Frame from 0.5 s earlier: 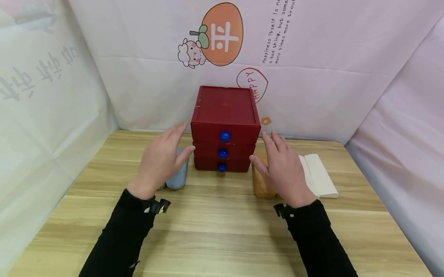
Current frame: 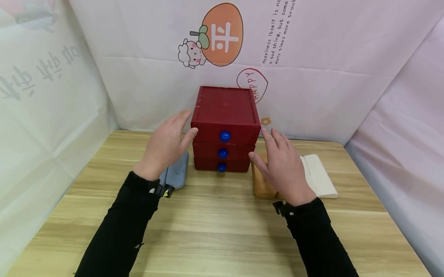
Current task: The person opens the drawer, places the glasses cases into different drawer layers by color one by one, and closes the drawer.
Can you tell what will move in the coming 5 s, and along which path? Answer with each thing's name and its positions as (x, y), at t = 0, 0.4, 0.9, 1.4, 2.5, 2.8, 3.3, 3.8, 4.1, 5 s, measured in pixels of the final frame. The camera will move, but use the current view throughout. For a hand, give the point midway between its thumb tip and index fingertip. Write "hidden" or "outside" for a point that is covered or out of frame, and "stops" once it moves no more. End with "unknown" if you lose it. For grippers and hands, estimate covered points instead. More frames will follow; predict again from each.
red drawer with blue knob: (225, 134) (225, 134) (225, 134) (225, 134) (225, 134) (225, 134) (224, 134) (225, 136) (226, 141) (227, 151)
left hand: (198, 121) (201, 114) (204, 112) stops
right hand: (261, 142) (259, 140) (254, 139) (244, 138) (225, 140) (223, 141) (223, 141) (225, 146) (226, 150) (226, 160)

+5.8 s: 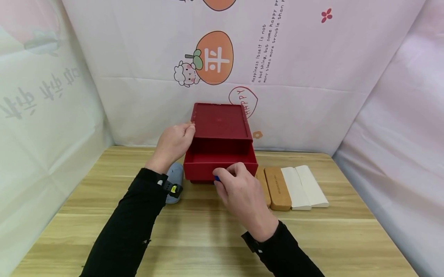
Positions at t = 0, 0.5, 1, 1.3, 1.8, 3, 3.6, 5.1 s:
red drawer with blue knob: (220, 168) (220, 175) (219, 179) (220, 181) (220, 184) (219, 192) stops
right hand: (220, 178) (219, 185) (219, 190) (219, 194) (218, 197) (216, 207) (217, 206) (223, 203)

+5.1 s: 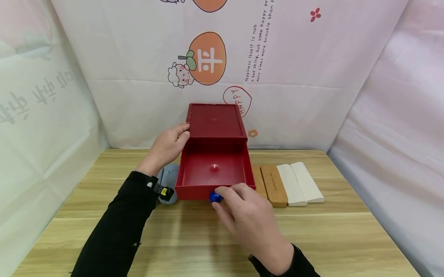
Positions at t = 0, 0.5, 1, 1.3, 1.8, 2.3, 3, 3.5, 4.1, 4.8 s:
right hand: (219, 200) (255, 173) (277, 158) (273, 160) (264, 170) (257, 179) (252, 186) (253, 193) stops

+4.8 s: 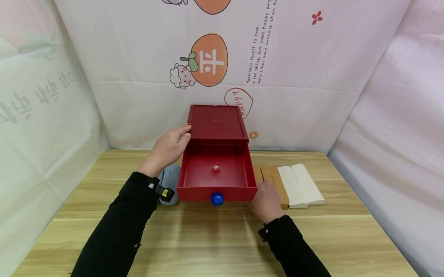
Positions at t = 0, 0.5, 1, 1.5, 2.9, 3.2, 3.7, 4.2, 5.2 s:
tan glasses case: (259, 182) hidden hidden hidden hidden hidden (257, 194) (266, 179) (258, 148)
right hand: (252, 191) (251, 195) (252, 197) (251, 198) (252, 201) (249, 199) (252, 195) (270, 175) (266, 145)

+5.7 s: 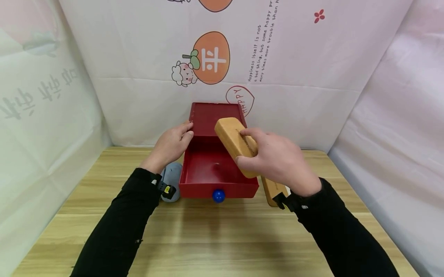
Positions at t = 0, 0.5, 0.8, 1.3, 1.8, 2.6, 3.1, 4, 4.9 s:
tan glasses case: (238, 148) (222, 151) (218, 156) (217, 159) (214, 160) (213, 159) (211, 159) (203, 161) hidden
right hand: (246, 146) (229, 150) (225, 154) (221, 157) (216, 157) (216, 161) (212, 162) (200, 159) unknown

